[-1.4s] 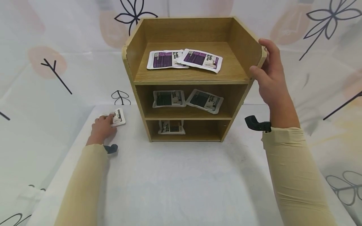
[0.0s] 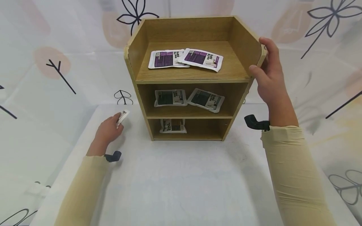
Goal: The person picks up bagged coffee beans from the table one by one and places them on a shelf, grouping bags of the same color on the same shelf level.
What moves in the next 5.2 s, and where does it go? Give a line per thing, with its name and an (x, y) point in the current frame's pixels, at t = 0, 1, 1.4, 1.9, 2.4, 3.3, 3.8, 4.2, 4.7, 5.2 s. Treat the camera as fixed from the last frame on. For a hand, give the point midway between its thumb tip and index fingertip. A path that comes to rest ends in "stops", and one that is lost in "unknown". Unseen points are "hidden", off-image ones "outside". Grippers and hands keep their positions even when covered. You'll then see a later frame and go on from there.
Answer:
brown and white coffee bag: (120, 119) (127, 133) (134, 138) (144, 144) (164, 144) (192, 139) (200, 135) (199, 132) (199, 128) (198, 129)
left hand: (123, 119) (132, 132) (139, 139) (149, 145) (169, 145) (196, 141) (202, 136) (204, 132) (204, 131) (204, 136)

